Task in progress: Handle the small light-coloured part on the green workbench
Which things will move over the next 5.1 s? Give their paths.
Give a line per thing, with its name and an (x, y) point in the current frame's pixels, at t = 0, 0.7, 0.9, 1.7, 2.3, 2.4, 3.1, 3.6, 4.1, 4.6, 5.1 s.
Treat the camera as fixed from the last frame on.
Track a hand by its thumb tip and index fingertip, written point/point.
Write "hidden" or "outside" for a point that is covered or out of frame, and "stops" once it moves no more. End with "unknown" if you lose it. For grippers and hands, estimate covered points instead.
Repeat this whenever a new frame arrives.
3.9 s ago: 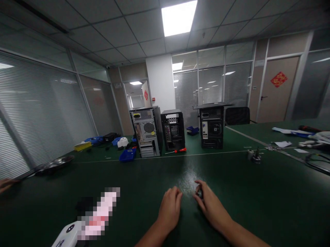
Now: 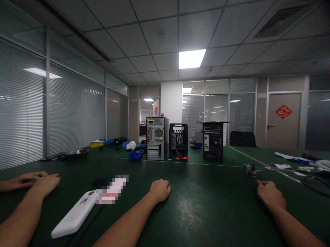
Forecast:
small round metal part: hidden (188, 193) hidden hidden (192, 190) (193, 190) (191, 193) (191, 193) (192, 199) (192, 194) (192, 196)
left hand: (171, 186)/(168, 190) (188, 188)/(189, 197) (190, 194)/(190, 199) (179, 185)/(177, 187) (189, 193)/(186, 195) (189, 196)/(187, 195) (188, 193)/(186, 194) (189, 193)/(186, 195) (190, 196)/(187, 199) (191, 194)/(189, 200) (191, 196)/(189, 202)

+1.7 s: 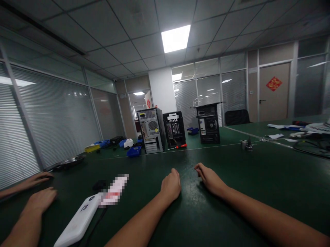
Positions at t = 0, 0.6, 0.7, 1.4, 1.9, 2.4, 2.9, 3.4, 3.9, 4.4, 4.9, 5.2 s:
small round metal part: hidden (192, 176) (193, 176) (192, 179) (192, 180) (194, 184) (193, 180) (193, 182) hidden hidden hidden hidden
left hand: (179, 174)/(178, 176) (190, 180)/(187, 182) (190, 183)/(188, 182) (189, 180)/(187, 181) (190, 180)/(187, 182) (191, 183)/(188, 185) (191, 181)/(191, 186) (191, 183)/(191, 188) (193, 181)/(191, 191) (181, 179)/(180, 179) (182, 181)/(180, 179) (182, 181)/(180, 179)
right hand: (197, 171)/(195, 171) (195, 183)/(188, 167) (193, 185)/(187, 167) (194, 184)/(188, 179) (195, 184)/(191, 182) (193, 187)/(190, 184) (192, 183)/(191, 182) (191, 185)/(192, 185) (192, 187)/(192, 185) (235, 154)/(235, 155) (251, 160)/(256, 160) (249, 157)/(249, 158)

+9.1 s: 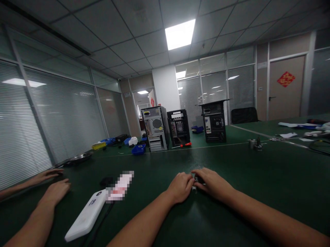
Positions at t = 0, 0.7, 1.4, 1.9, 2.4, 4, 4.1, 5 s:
small round metal part: (195, 179) (202, 173) (202, 175) (196, 180) hidden hidden hidden (194, 181)
left hand: (195, 180)/(194, 186) (189, 178)/(189, 180) (193, 178)/(191, 180) (195, 181)/(193, 184) (195, 180)/(193, 188) (190, 181)/(186, 188) (191, 181)/(187, 188) (194, 180)/(194, 185)
right hand: (196, 185)/(191, 173) (205, 178)/(196, 166) (202, 179)/(197, 173) (200, 186)/(195, 182) (197, 185)/(193, 182) unknown

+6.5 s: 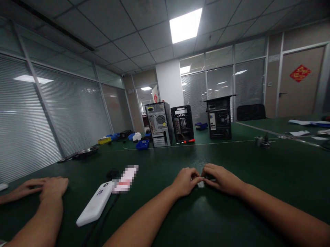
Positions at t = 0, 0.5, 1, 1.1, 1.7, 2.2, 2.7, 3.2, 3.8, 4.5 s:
left hand: (203, 180)/(200, 180) (203, 178)/(199, 181) (201, 174)/(200, 183) (201, 172)/(200, 184) (199, 169)/(201, 185) (198, 171)/(199, 184) (198, 172)/(201, 184) (200, 174)/(202, 179) (201, 176)/(201, 171) (201, 175)/(203, 178)
right hand: (205, 181)/(204, 179) (204, 182)/(202, 179) (202, 181)/(199, 176) (202, 179)/(199, 176) (204, 179)/(203, 177) (202, 177)/(200, 177) (203, 178)/(202, 177) (203, 178)/(202, 175) (203, 179)/(201, 171) (203, 180)/(201, 175)

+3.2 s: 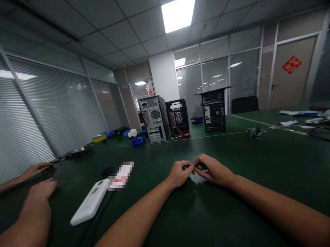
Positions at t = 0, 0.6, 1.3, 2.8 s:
left hand: (195, 166)/(196, 172) (195, 168)/(195, 164) (195, 168)/(197, 171) (191, 163)/(191, 160)

